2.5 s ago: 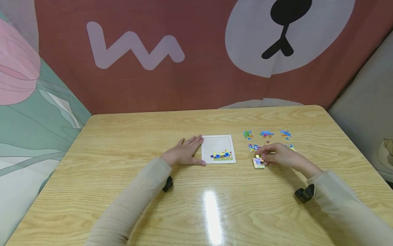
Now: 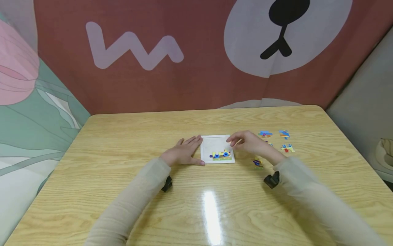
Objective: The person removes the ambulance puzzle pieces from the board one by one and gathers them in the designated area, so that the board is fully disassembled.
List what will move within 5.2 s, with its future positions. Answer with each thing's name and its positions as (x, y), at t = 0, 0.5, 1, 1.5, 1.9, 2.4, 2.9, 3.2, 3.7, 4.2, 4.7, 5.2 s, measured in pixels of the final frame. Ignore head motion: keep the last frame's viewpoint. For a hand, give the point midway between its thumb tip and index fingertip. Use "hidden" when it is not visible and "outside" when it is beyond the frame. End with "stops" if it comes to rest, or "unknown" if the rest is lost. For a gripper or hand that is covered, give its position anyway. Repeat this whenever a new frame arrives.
wide puzzle piece with blue wheel and side tabs: (217, 156) (217, 156) (217, 156) (217, 157) (216, 155) (217, 156) (217, 156) (217, 155) (217, 155) (218, 152) (231, 148) (252, 148)
right hand: (231, 145) (223, 153) (220, 156) (219, 157) (219, 157) (219, 156) (219, 155) (220, 154) (222, 154) (224, 151) (238, 146) (258, 145)

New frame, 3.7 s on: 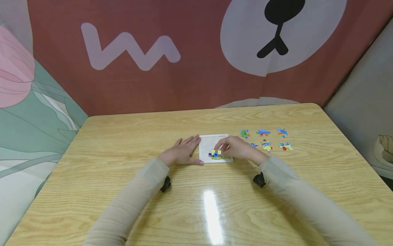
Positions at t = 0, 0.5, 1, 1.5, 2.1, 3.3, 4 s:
wide puzzle piece with blue wheel and side tabs: (216, 154) (216, 151) (229, 147) (250, 147) (268, 152) (274, 162) (274, 161)
right hand: (220, 154) (222, 151) (236, 145) (256, 144) (274, 149) (279, 160) (279, 160)

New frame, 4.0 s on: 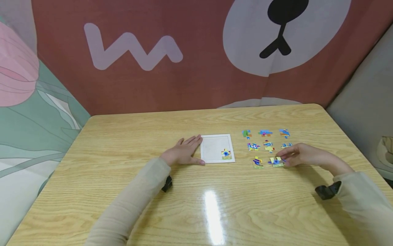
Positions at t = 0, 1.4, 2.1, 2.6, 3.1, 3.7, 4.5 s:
right hand: (281, 161) (243, 142) (230, 150) (228, 153) (227, 155) (228, 156) (229, 152)

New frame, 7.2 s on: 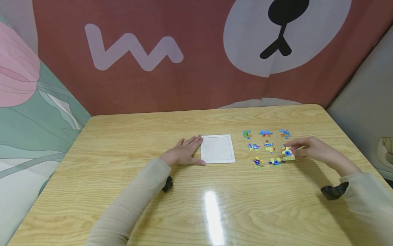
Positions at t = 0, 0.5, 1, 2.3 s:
corner puzzle piece with blue wheel: (288, 154) (295, 157) (297, 159) (299, 162)
right hand: (290, 148) (298, 151) (299, 153) (301, 156)

